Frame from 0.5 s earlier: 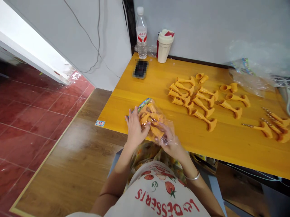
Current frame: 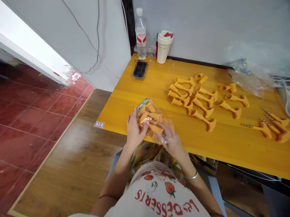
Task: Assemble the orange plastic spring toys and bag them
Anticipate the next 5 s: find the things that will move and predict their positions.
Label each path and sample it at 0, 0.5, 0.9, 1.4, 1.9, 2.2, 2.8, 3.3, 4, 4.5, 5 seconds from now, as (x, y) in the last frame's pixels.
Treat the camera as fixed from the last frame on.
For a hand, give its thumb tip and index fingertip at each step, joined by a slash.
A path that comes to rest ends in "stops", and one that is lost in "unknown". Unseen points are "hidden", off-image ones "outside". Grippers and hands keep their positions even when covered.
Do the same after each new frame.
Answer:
clear bag of orange toys: (153, 122) (151, 120) (151, 119) (149, 119) (147, 120) (147, 120) (147, 120) (148, 121) (153, 110) stops
left hand: (148, 122)/(136, 108) (149, 125)/(144, 113) (162, 138)/(160, 129) (158, 137)/(160, 138) (159, 138)/(161, 137) (159, 138)/(158, 129) (166, 141)/(158, 118) (166, 139)/(157, 118) (166, 149)/(164, 133) (148, 129)/(151, 118) (144, 143)/(150, 126)
right hand: (159, 135)/(157, 122) (155, 135)/(157, 117) (162, 132)/(165, 118) (160, 138)/(157, 123) (163, 135)/(158, 126) (165, 133)/(162, 128) (167, 125)/(167, 122) (166, 122)/(164, 120) (153, 123)/(146, 120) (174, 129)/(163, 125) (167, 135)/(164, 135)

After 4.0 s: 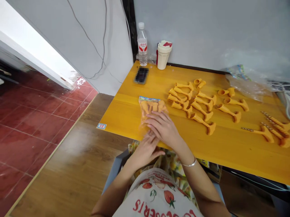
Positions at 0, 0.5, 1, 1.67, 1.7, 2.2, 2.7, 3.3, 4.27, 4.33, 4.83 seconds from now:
clear bag of orange toys: (153, 112) (153, 113) (153, 114) (153, 116) (153, 116) (152, 116) (151, 116) (151, 115) (154, 112) (154, 103) (171, 85)
left hand: (165, 151)/(164, 135) (148, 130)/(151, 120) (144, 145)/(150, 128) (142, 123)/(139, 127) (143, 123)/(139, 127) (142, 121)/(138, 122) (140, 119)/(139, 119) (146, 132)/(153, 125) (152, 110)/(147, 101) (152, 99)/(146, 92) unknown
right hand: (152, 124)/(146, 122) (174, 131)/(163, 128) (166, 137)/(164, 137) (165, 129)/(163, 129) (165, 128)/(164, 129) (167, 126)/(167, 127) (167, 126)/(166, 125) (161, 129)/(161, 119) (176, 109)/(166, 104) (180, 109)/(170, 103) (171, 117)/(163, 116)

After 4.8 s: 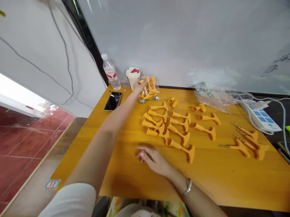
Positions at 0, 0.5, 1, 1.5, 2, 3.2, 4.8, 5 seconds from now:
clear bag of orange toys: (143, 109) (154, 94) stops
clear plastic bag with blue header: hidden hidden (216, 98) (216, 94) (128, 150) (100, 174) (112, 176) (111, 176)
orange T-handled spring toy: (158, 134) (158, 134) (158, 134) (158, 134) (158, 134) (155, 133) (148, 177) (145, 172)
right hand: (141, 153)/(135, 150) (139, 156)/(135, 152) (200, 108)/(195, 103) (219, 97)/(222, 89) (148, 181)/(138, 172) (157, 138)/(155, 131) (144, 174)/(139, 174) (147, 175)/(142, 168)

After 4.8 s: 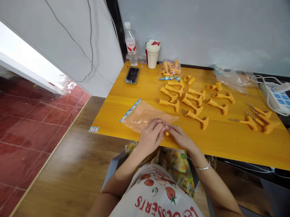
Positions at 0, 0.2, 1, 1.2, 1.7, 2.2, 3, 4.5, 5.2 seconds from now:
clear plastic bag with blue header: (146, 118) (146, 118) (152, 124) (151, 123) (147, 121) (143, 120) (156, 123) (158, 116) (158, 117)
orange T-handled spring toy: (166, 132) (164, 129) (147, 126) (144, 126) (145, 122) (141, 123) (148, 125) (149, 118) (149, 119)
orange T-handled spring toy: (169, 104) (169, 104) (169, 104) (169, 104) (170, 102) (190, 118) hidden (151, 112) (151, 113)
left hand: (163, 129)/(165, 131) (161, 128)/(163, 130) (170, 135)/(173, 137) (168, 136)/(168, 128) (151, 129)/(149, 118) (172, 128)/(165, 115) (176, 136)/(181, 123) (129, 115)/(131, 110) (123, 116)/(124, 115)

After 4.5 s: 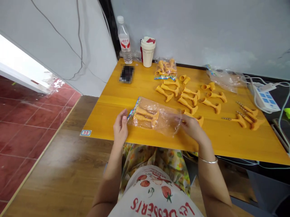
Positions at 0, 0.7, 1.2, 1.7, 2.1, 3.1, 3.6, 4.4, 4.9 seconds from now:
clear plastic bag with blue header: (155, 117) (155, 118) (154, 116) (153, 113) (150, 111) (152, 112) (152, 112) (148, 113) (148, 112)
orange T-handled spring toy: (164, 93) (168, 91) (183, 124) (150, 108) (149, 105) (148, 105) (148, 105) (147, 107) (145, 106)
orange T-handled spring toy: (170, 89) (170, 89) (170, 89) (170, 89) (170, 89) (177, 75) (186, 112) (144, 117) (142, 116)
left hand: (124, 117)/(126, 111) (117, 118)/(119, 117) (122, 116)/(124, 113) (125, 116)/(126, 112) (125, 116)/(127, 112) (125, 115)/(126, 112) (125, 116)/(126, 113) (125, 115)/(126, 113) (128, 117)/(127, 112)
right hand: (177, 118)/(172, 116) (175, 95)/(172, 91) (190, 126)/(188, 121) (159, 108)/(157, 110) (158, 107)/(156, 102) (176, 83)/(181, 72) (192, 112)/(198, 108) (151, 122)/(157, 116) (148, 127)/(151, 115)

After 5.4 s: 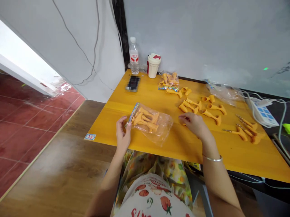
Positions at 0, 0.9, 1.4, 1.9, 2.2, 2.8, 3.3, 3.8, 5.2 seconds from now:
clear plastic bag with blue header: (151, 122) (152, 122) (150, 123) (154, 128) (160, 128) (155, 112) (155, 112) (155, 119) (155, 122)
orange T-handled spring toy: (174, 92) (206, 126) (168, 129) (155, 122) (157, 120) (157, 106) (157, 105) hidden hidden
left hand: (130, 123)/(127, 118) (135, 125)/(130, 117) (163, 138)/(165, 137) (173, 152)/(174, 150) (154, 137)/(152, 128) (145, 139)/(148, 133) (166, 135)/(162, 119) (165, 143)/(166, 126) (158, 147)/(160, 131)
right hand: (179, 118)/(177, 118) (207, 127)/(212, 123) (171, 135)/(175, 131) (162, 127)/(159, 119) (174, 133)/(171, 126) (182, 143)/(178, 138) (199, 135)/(197, 129) (172, 135)/(167, 129) (176, 120)/(175, 124)

